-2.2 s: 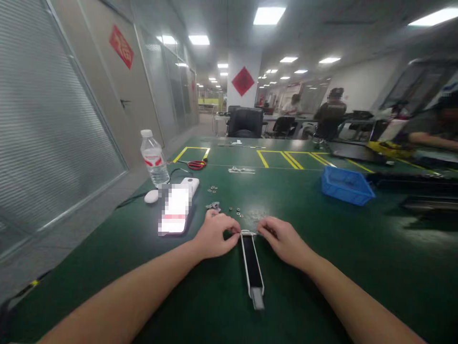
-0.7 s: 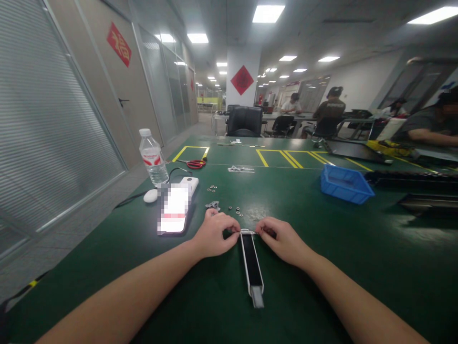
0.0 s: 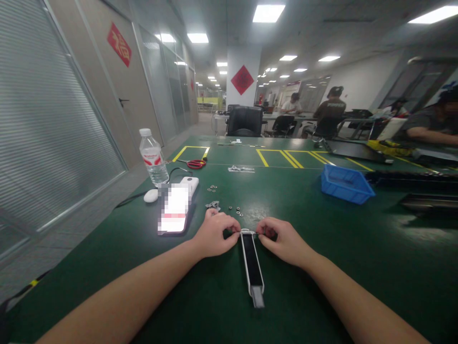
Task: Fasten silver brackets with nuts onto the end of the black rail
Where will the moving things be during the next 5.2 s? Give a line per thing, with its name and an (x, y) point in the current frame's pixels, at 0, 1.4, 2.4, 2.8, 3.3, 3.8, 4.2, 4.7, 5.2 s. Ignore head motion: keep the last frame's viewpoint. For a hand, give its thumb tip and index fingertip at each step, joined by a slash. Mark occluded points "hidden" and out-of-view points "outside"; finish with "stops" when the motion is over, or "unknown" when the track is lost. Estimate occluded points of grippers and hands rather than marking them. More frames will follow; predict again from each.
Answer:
left hand: (237, 234)/(239, 234) (237, 234)/(239, 234) (237, 234)/(239, 234) (237, 235)/(239, 234) (237, 235)/(239, 234) (237, 235)/(239, 234) (237, 234)/(239, 234) (229, 227)/(237, 217) (227, 227)/(241, 210)

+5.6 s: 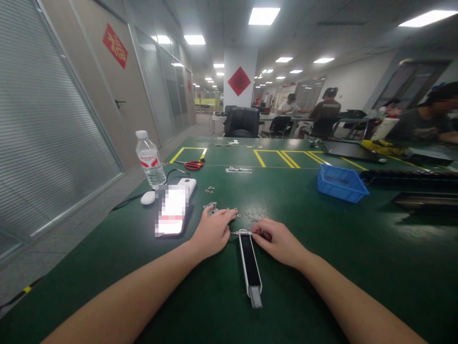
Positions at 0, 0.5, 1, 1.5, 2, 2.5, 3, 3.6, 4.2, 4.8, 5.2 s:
small silver nut: (235, 213) (233, 219) (232, 231) (233, 232) stops
left hand: (226, 227)/(239, 215) (225, 226)/(235, 221) (227, 232)/(236, 227) (226, 233)/(236, 228) (226, 233)/(236, 231) (227, 233)/(236, 234) (227, 233)/(236, 234) (228, 232)/(236, 232) (231, 235)/(236, 233) stops

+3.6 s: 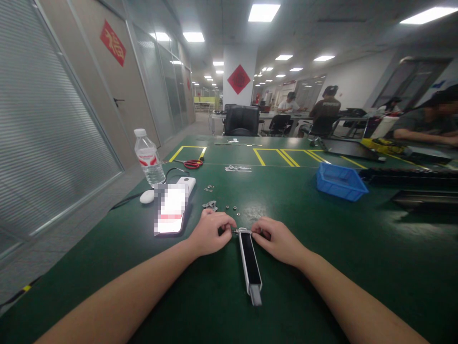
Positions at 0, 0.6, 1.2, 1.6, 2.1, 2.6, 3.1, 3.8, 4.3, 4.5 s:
left hand: (228, 231)/(235, 231) (230, 233)/(236, 232) (231, 234)/(236, 232) (231, 234)/(236, 231) (231, 234)/(237, 231) (232, 233)/(237, 231) (232, 235)/(237, 230) (236, 235)/(235, 234) (232, 229)/(238, 216) (225, 227)/(239, 208)

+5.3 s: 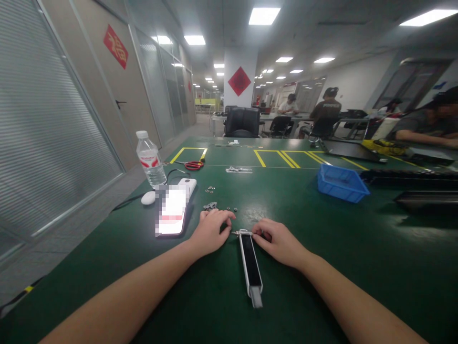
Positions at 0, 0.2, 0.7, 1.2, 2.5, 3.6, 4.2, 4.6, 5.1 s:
small silver nut: (235, 218) (234, 220) (233, 224) (231, 229) hidden (236, 234) stops
left hand: (227, 228)/(235, 221) (227, 228)/(231, 226) (227, 228)/(229, 229) (228, 227)/(231, 228) (241, 231)/(238, 228) (234, 235)/(236, 235) stops
right hand: (256, 237)/(254, 240) (255, 235)/(253, 239) (256, 236)/(253, 239) (256, 236)/(253, 238) (254, 232)/(251, 231) (256, 237)/(252, 235) stops

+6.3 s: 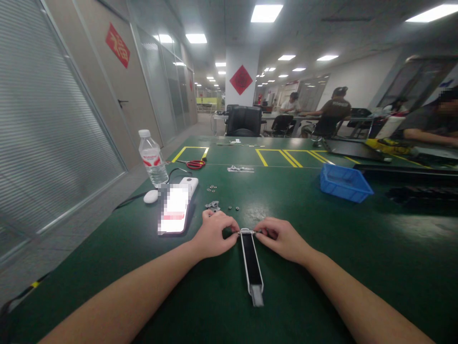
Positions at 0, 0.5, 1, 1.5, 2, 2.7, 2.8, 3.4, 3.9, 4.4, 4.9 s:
silver bracket with holes: (216, 208) (216, 208) (216, 208) (216, 208) (215, 211) (225, 228) (226, 229) (228, 231) (230, 233) stops
left hand: (236, 235)/(237, 234) (236, 235)/(238, 234) (232, 234)/(236, 226) (208, 212)/(216, 196) (207, 209)/(214, 206) (224, 221)/(229, 221) (225, 223)/(230, 221) (227, 225)/(233, 224) (228, 225)/(233, 224) (231, 234)/(237, 229) (235, 237)/(238, 232)

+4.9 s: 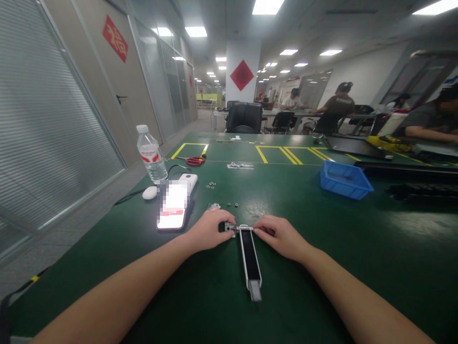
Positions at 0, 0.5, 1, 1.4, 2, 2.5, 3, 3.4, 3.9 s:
silver bracket with holes: (215, 205) (215, 205) (216, 207) (233, 210) (261, 219) (263, 227) stops
left hand: (233, 233)/(237, 228) (230, 229)/(237, 218) (214, 212)/(218, 211) (233, 214)/(230, 212) (231, 222)/(232, 218) (231, 232)/(233, 231) stops
right hand: (256, 231)/(253, 234) (256, 230)/(252, 228) (258, 228)/(253, 227) (258, 225)/(253, 217) (264, 220)/(262, 210) (265, 225)/(263, 217) stops

